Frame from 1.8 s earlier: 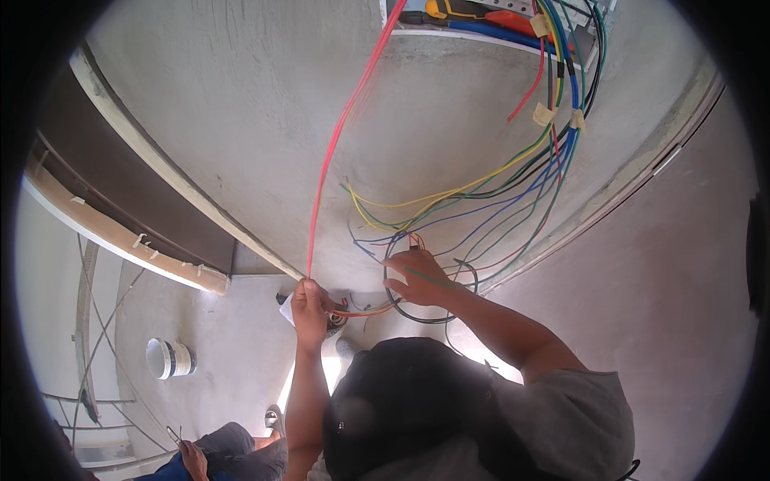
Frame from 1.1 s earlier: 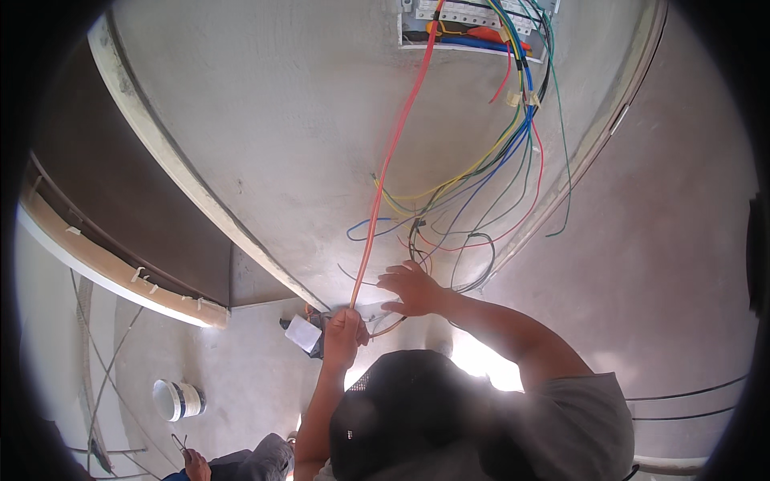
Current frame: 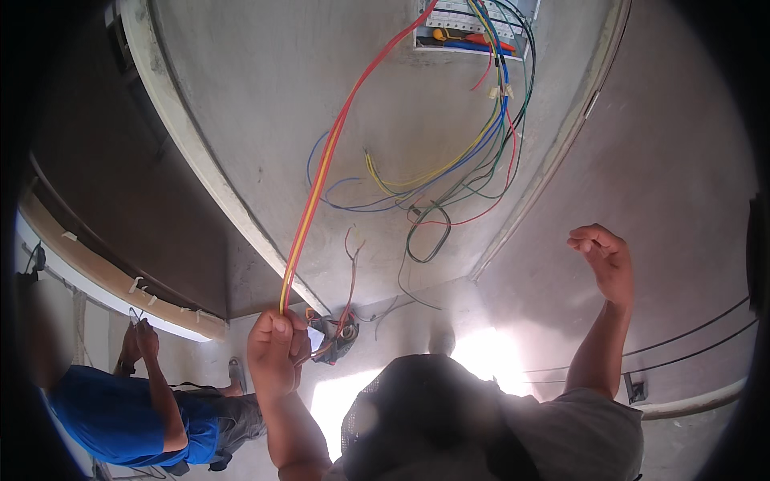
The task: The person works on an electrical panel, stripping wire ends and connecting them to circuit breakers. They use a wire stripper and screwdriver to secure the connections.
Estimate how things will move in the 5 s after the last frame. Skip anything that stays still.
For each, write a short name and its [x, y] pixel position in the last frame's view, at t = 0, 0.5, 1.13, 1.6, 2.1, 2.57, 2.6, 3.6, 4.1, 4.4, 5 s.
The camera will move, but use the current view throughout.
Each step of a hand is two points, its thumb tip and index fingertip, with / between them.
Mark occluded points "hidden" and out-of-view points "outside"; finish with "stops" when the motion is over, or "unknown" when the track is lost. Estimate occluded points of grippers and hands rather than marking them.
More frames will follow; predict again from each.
red and yellow wire bundle: [307, 216] [241, 224] [246, 270] [223, 261] [242, 237] [254, 221] [254, 223] [294, 179] [381, 185] [396, 204] [441, 177]
left hand: [275, 318]/[299, 326] [231, 251]/[262, 227] [334, 364]/[342, 346] [311, 358]/[305, 347] [317, 346]/[330, 342] [279, 325]/[284, 330] [275, 331]/[282, 336] [345, 282]/[357, 276] [419, 347]/[417, 360] [409, 370]/[409, 386] [430, 201]/[444, 190]
right hand: [578, 243]/[571, 234] [354, 347]/[342, 338] [305, 322]/[303, 325] [318, 362]/[321, 352] [339, 354]/[340, 356] [341, 342]/[344, 343] [340, 342]/[343, 344] [453, 320]/[443, 326] [480, 334]/[473, 334] [477, 343]/[469, 344] [458, 310]/[442, 298]

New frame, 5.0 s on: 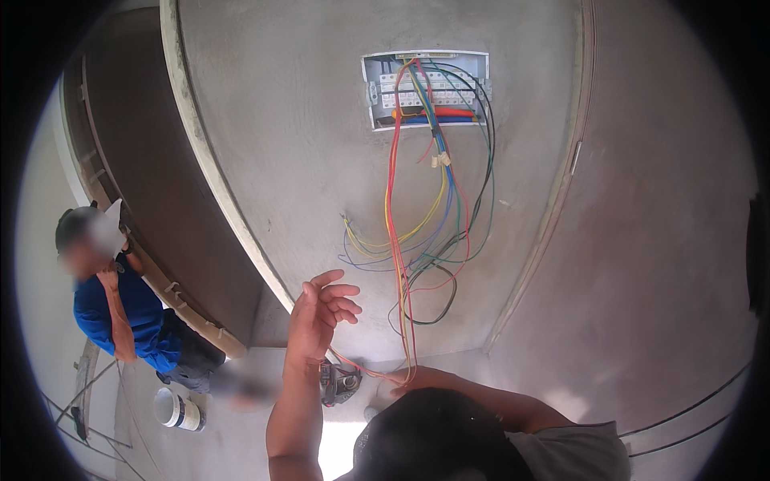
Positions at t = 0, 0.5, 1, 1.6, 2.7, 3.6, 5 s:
red and yellow wire bundle: [397, 259] [416, 182] [434, 184] [420, 157] [387, 168] [456, 144] [474, 146]
piece of black electrical tape: [396, 89] [396, 89] [414, 104] [417, 108] [378, 95] [432, 92] [442, 90]
left hand: [304, 282]/[342, 273] [396, 104]/[408, 107] [431, 117]/[434, 117] [424, 132]/[419, 127] [376, 115]/[381, 129] [418, 148]/[424, 152] [465, 130]/[467, 133]
right hand: [390, 398]/[382, 382] [382, 305]/[382, 291] [435, 101]/[433, 102] [438, 123]/[434, 117] [398, 103]/[401, 97] [449, 112]/[445, 129] [458, 102]/[452, 107]

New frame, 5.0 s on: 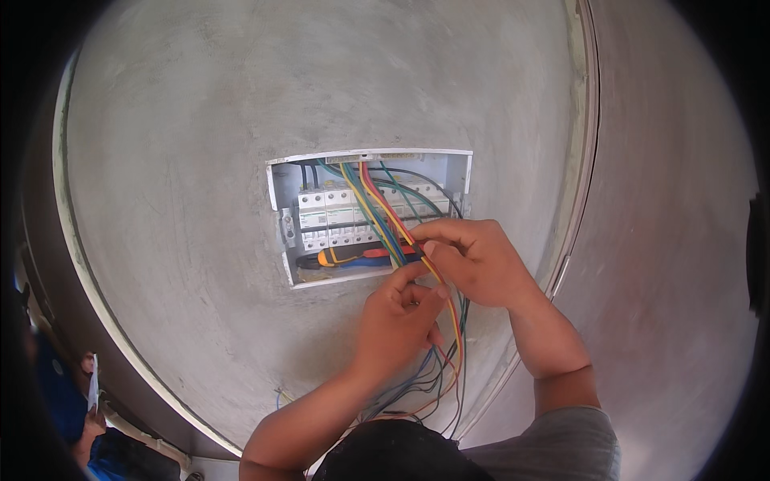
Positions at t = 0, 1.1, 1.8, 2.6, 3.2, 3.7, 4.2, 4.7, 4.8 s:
red and yellow wire bundle: [455, 315] [469, 331] stops
left hand: [440, 289]/[439, 285] [462, 278]/[452, 274] [466, 279]/[457, 277] [463, 283]/[450, 280] [460, 279]/[450, 279] [460, 276]/[453, 270] [458, 278]/[449, 275] stops
right hand: [432, 246]/[418, 247] [438, 248]/[450, 242] [444, 252]/[456, 246] [442, 246]/[450, 251] [446, 260]/[458, 253] [444, 252]/[453, 247] [445, 248]/[448, 248] [446, 252]/[457, 248] [447, 250]/[457, 242]

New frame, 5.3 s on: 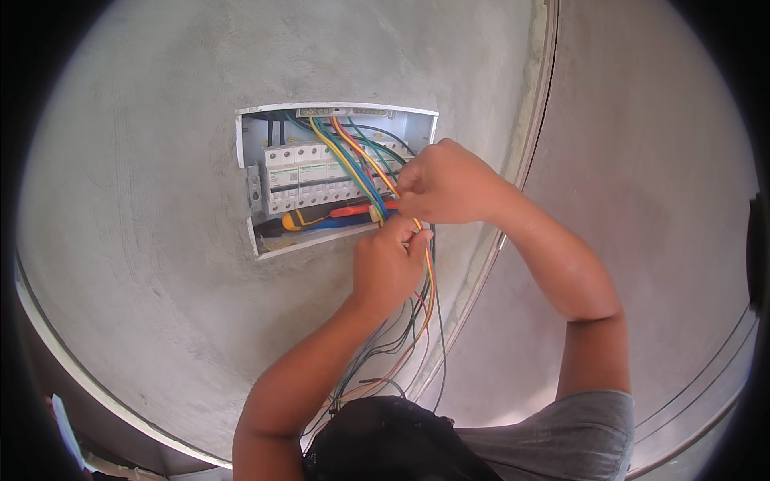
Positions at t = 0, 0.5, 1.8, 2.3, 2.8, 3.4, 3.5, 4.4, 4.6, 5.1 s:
left hand: [426, 235]/[413, 235] [425, 235]/[412, 236] [425, 236]/[413, 236] [424, 236]/[415, 232] [412, 246]/[408, 250] [379, 200]/[387, 195] [383, 200]/[389, 195] [389, 203]/[383, 194] [392, 205]/[383, 194] [398, 200]/[387, 193]
right hand: [413, 205]/[419, 203] [408, 200]/[413, 204] [425, 192]/[424, 188] [407, 206]/[414, 202] [416, 236]/[401, 237] [407, 241]/[398, 238] [411, 235]/[400, 232] [415, 204]/[419, 211] [415, 213]/[417, 217] [420, 213]/[424, 213]

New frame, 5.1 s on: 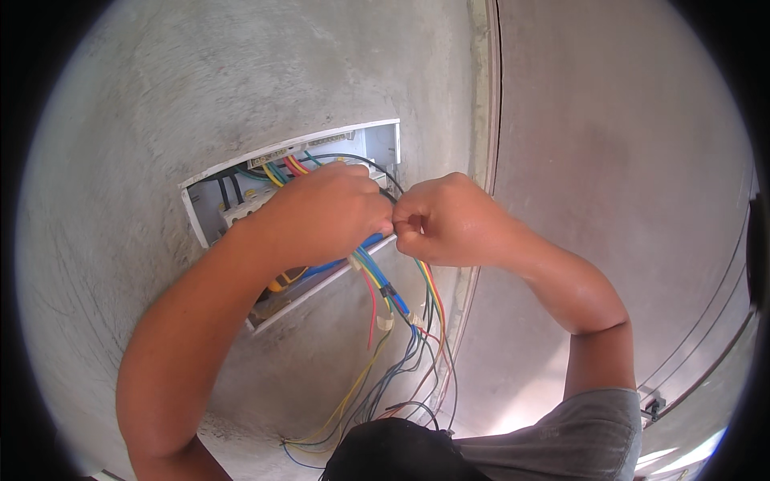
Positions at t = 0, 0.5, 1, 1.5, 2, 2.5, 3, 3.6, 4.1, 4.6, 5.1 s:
red and yellow wire bundle: [436, 293] [425, 290] [425, 296] [425, 291] [425, 304] [420, 296] [423, 300] [418, 294] [421, 295] [425, 300] [430, 304]
left hand: [381, 227]/[367, 222] [381, 228]/[372, 222] [361, 223]/[370, 205] [360, 219]/[376, 200] [367, 220]/[373, 203] [370, 218]/[373, 203] stops
right hand: [408, 235]/[412, 233] [400, 235]/[400, 238] [407, 237]/[414, 237] [411, 227]/[413, 231] [404, 237]/[415, 230] [410, 218]/[415, 221] [417, 239]/[412, 232] [417, 222]/[415, 207] [405, 227]/[402, 202] [414, 215]/[411, 217] [399, 213]/[394, 226]

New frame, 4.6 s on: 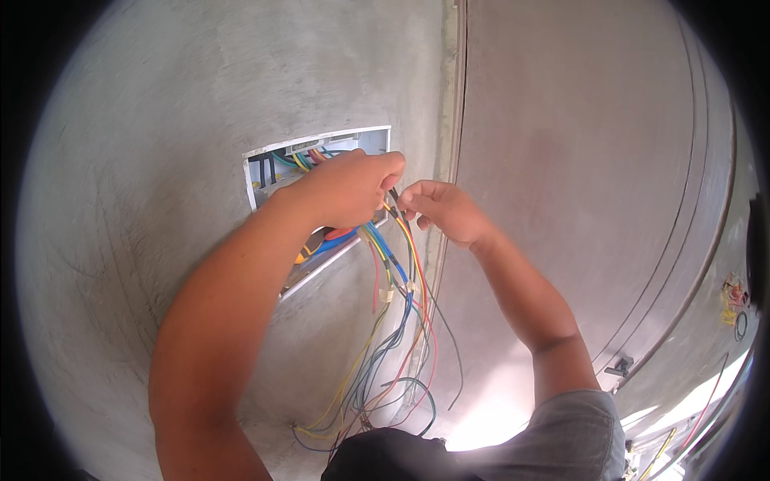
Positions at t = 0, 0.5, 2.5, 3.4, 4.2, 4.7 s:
red and yellow wire bundle: [419, 267] [422, 271] [398, 272] [406, 279] [391, 260] [383, 317]
piece of black electrical tape: [393, 213] [395, 212] [371, 219] [364, 213] [468, 186] hidden
left hand: [373, 197]/[375, 188] [374, 199]/[374, 189] [366, 170]/[356, 190] [356, 216]/[357, 229] [461, 167]/[446, 167] [293, 185]/[300, 197]
right hand: [403, 202]/[400, 204] [391, 201]/[387, 212] [394, 254]/[370, 259] [402, 238]/[384, 250] [396, 252]/[373, 265] [423, 320]/[392, 329]

